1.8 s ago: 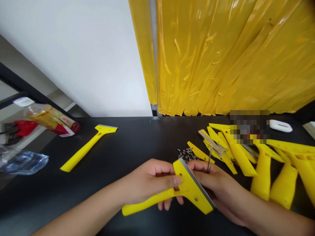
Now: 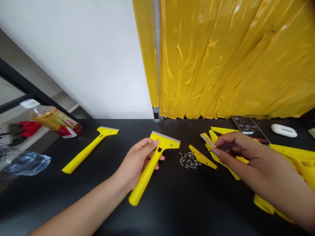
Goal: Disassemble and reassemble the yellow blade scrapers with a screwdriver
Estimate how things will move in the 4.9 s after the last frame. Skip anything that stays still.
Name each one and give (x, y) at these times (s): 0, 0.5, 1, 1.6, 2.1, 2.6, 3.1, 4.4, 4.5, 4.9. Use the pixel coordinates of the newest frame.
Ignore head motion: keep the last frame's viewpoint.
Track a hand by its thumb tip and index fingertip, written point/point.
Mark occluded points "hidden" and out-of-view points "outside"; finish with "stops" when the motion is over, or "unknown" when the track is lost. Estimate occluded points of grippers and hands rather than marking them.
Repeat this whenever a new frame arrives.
yellow blade scraper: (153, 164) (153, 165) (153, 165) (153, 166) (158, 180) (161, 192) (160, 192) (150, 190) stops
small screwdriver: (227, 146) (217, 164) (218, 166) (218, 164) (231, 164) (217, 179) (212, 181) (202, 168) (201, 169) (198, 168)
small metal screw: hidden hidden hidden hidden (194, 164) (179, 166) (177, 164) (168, 154) stops
left hand: (162, 142)/(158, 146) (160, 143)/(161, 144) (161, 143)/(160, 145) (161, 143)/(161, 145) (175, 158)/(171, 161) (182, 168)/(179, 171) (181, 166)/(176, 170) (172, 158)/(168, 162) stops
right hand: (215, 150)/(216, 146) (208, 168)/(205, 167) (211, 172)/(208, 169) (211, 167)/(207, 166) (226, 165)/(222, 162) (216, 182)/(211, 182) (208, 183)/(206, 179) (203, 174)/(203, 172) (203, 174)/(203, 172) (199, 171)/(197, 167)

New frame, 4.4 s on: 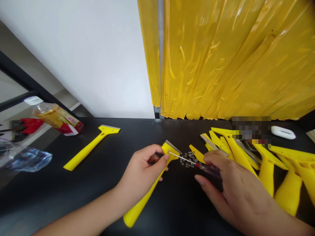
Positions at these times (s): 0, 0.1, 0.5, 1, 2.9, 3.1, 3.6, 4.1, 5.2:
yellow blade scraper: (152, 187) (152, 186) (151, 187) (147, 200) (110, 143) stops
small screwdriver: (202, 167) (201, 167) (198, 166) (195, 171) hidden (192, 195) (214, 148) (218, 142) (209, 169)
yellow scraper handle body: (267, 172) (267, 172) (267, 172) (267, 172) (253, 191) (194, 189) (168, 183) (170, 189) (169, 201)
metal scraper blade: (214, 146) (214, 146) (214, 146) (214, 146) (214, 146) (214, 146) (209, 141) (210, 140) (183, 163)
left hand: (173, 156)/(169, 161) (172, 156)/(168, 160) (171, 156)/(168, 160) (171, 159)/(171, 164) (184, 164)/(183, 145) (180, 158)/(194, 169) (172, 154)/(173, 172) (177, 159)/(177, 178) (185, 170)/(184, 180)
right hand: (203, 172)/(203, 171) (203, 172)/(203, 170) (199, 170)/(197, 166) (196, 175)/(200, 180) (238, 174)/(258, 190) (194, 195)/(195, 197) (216, 147)/(218, 147) (217, 144)/(221, 151) (195, 170)/(188, 167)

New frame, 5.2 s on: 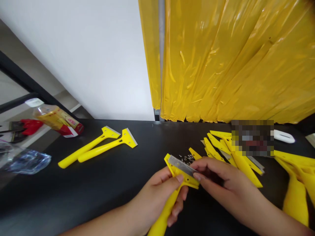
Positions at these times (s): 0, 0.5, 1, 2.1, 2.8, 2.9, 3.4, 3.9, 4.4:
small screwdriver: (209, 173) (209, 176) (209, 175) (210, 159) (202, 160) (202, 160) (204, 163) (208, 168) (214, 175)
yellow scraper handle body: (168, 206) (174, 203) (175, 207) (167, 211) (164, 208) (164, 207) (163, 210) stops
metal scraper blade: (183, 167) (186, 175) (189, 177) (187, 178) (186, 174) (186, 174) (186, 177) stops
yellow blade clamp plate: (196, 155) (196, 155) (196, 155) (203, 158) (204, 150) (204, 150) (202, 156) (204, 157) (195, 165)
left hand: (185, 174)/(184, 184) (192, 179)/(188, 198) (192, 179)/(187, 204) (189, 173)/(184, 195) (184, 168)/(184, 187) (185, 168)/(184, 186) (185, 169)/(185, 187) (185, 169)/(186, 187) (186, 170)/(188, 189)
right hand: (195, 174)/(188, 171) (192, 180)/(202, 191) (191, 181)/(202, 191) (205, 160)/(207, 159) (210, 160)/(206, 157) (210, 159)/(207, 156) (210, 156)/(209, 156) (204, 161)/(211, 166) (193, 176)/(199, 172)

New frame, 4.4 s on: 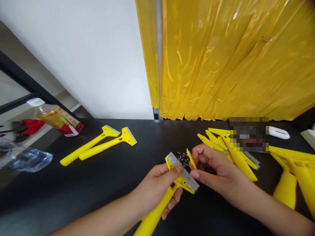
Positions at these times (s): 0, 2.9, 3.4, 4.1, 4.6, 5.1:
small screwdriver: (209, 168) (203, 156) (210, 158) (214, 158) (213, 157) (204, 163)
yellow scraper handle body: (162, 203) (177, 182) (177, 189) (165, 169) (165, 188) (164, 187)
metal scraper blade: (183, 172) (192, 156) (195, 157) (197, 158) (195, 152) (185, 152)
yellow blade clamp plate: (192, 160) (192, 160) (195, 162) (195, 163) (195, 158) (184, 159)
right hand: (190, 170)/(195, 167) (192, 163)/(203, 173) (196, 166)/(205, 176) (199, 155)/(194, 155) (196, 166)/(199, 173) (211, 153)/(196, 149)

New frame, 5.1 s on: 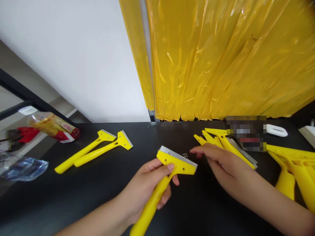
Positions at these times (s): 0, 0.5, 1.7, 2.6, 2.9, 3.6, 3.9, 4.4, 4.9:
small screwdriver: (200, 166) (195, 169) (213, 162) (197, 168) (200, 166) (210, 162) (209, 161) (205, 163) (202, 163)
yellow scraper handle body: (157, 193) (153, 190) (155, 202) (154, 195) (156, 198) (154, 201) (155, 202) (158, 206) (158, 204)
metal scraper blade: (179, 156) (172, 152) (175, 160) (171, 155) (173, 156) (174, 158) (176, 160) (180, 163) (179, 162)
yellow blade clamp plate: (177, 164) (170, 160) (174, 169) (170, 163) (172, 165) (173, 167) (174, 168) (179, 172) (178, 171)
left hand: (173, 163)/(174, 173) (168, 160)/(168, 169) (176, 168)/(173, 180) (170, 164)/(168, 172) (172, 165)/(170, 173) (173, 168)/(172, 176) (174, 170)/(174, 176) (176, 172)/(177, 179) (176, 171)/(176, 178)
right hand: (206, 155)/(191, 151) (199, 167)/(195, 169) (188, 162)/(194, 174) (198, 166)/(197, 169) (192, 170)/(195, 173) (190, 170)/(191, 181) (195, 162)/(193, 177) (189, 175)/(189, 178) (189, 175)/(188, 175)

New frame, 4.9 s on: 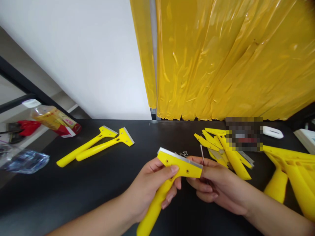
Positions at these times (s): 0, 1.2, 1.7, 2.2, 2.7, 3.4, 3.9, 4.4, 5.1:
small screwdriver: (203, 159) (212, 163) (210, 163) (211, 164) (210, 161) (210, 166) (213, 144) (222, 146) (210, 163)
yellow scraper handle body: (160, 195) (156, 194) (156, 193) (156, 193) (155, 197) (155, 199) (153, 190) (152, 187) (152, 187)
metal scraper blade: (181, 158) (178, 154) (177, 153) (177, 153) (175, 154) (175, 155) (168, 148) (167, 146) (166, 147)
yellow blade clamp plate: (180, 166) (176, 162) (176, 161) (175, 160) (174, 161) (174, 163) (168, 156) (166, 153) (165, 153)
left hand: (178, 166)/(177, 173) (177, 162)/(174, 170) (176, 161)/(174, 168) (175, 161)/(172, 170) (180, 163)/(173, 177) (180, 166)/(173, 181) (174, 157)/(168, 172) (172, 155)/(166, 170) (171, 155)/(167, 170)
right hand: (191, 170)/(189, 171) (193, 168)/(192, 177) (192, 166)/(188, 170) (190, 166)/(192, 175) (189, 164)/(192, 178) (188, 167)/(199, 183) (212, 152)/(209, 142) (215, 151)/(209, 143) (199, 166)/(200, 165)

